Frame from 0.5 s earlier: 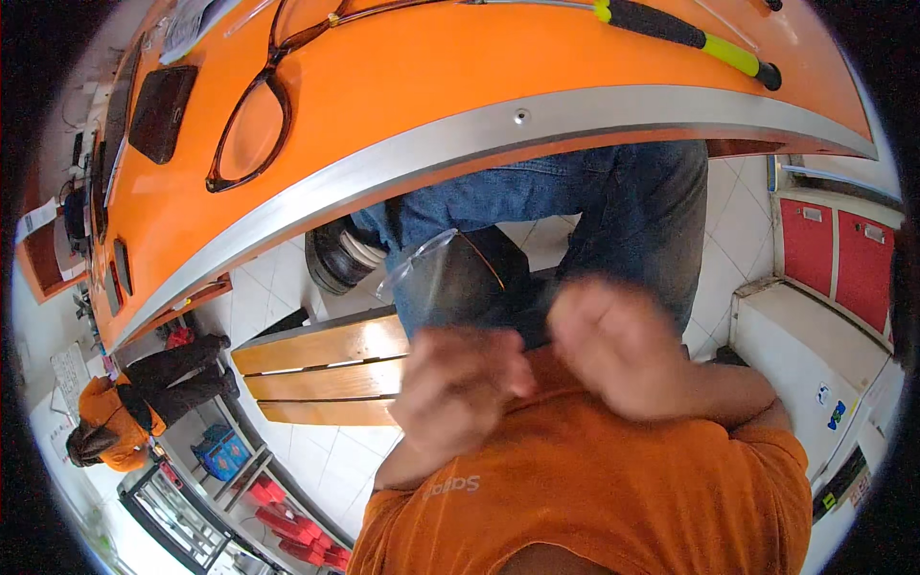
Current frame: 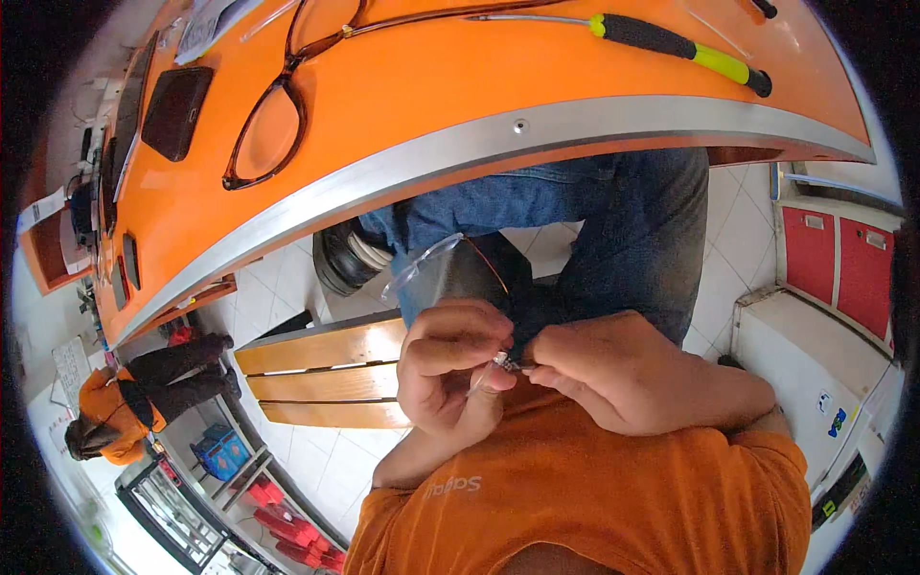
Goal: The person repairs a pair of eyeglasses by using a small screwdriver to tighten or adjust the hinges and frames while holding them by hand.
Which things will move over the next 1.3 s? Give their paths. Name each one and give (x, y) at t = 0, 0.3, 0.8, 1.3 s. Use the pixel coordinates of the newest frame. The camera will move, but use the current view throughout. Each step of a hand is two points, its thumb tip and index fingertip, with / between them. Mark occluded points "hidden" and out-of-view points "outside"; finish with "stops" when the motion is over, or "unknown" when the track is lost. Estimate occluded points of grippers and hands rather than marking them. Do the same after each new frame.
left hand: (516, 366)/(484, 344) (526, 365)/(494, 334) (516, 363)/(490, 348) (543, 374)/(515, 352)
right hand: (537, 389)/(552, 372) (538, 372)/(548, 358) (547, 371)/(559, 363) (558, 374)/(561, 363)

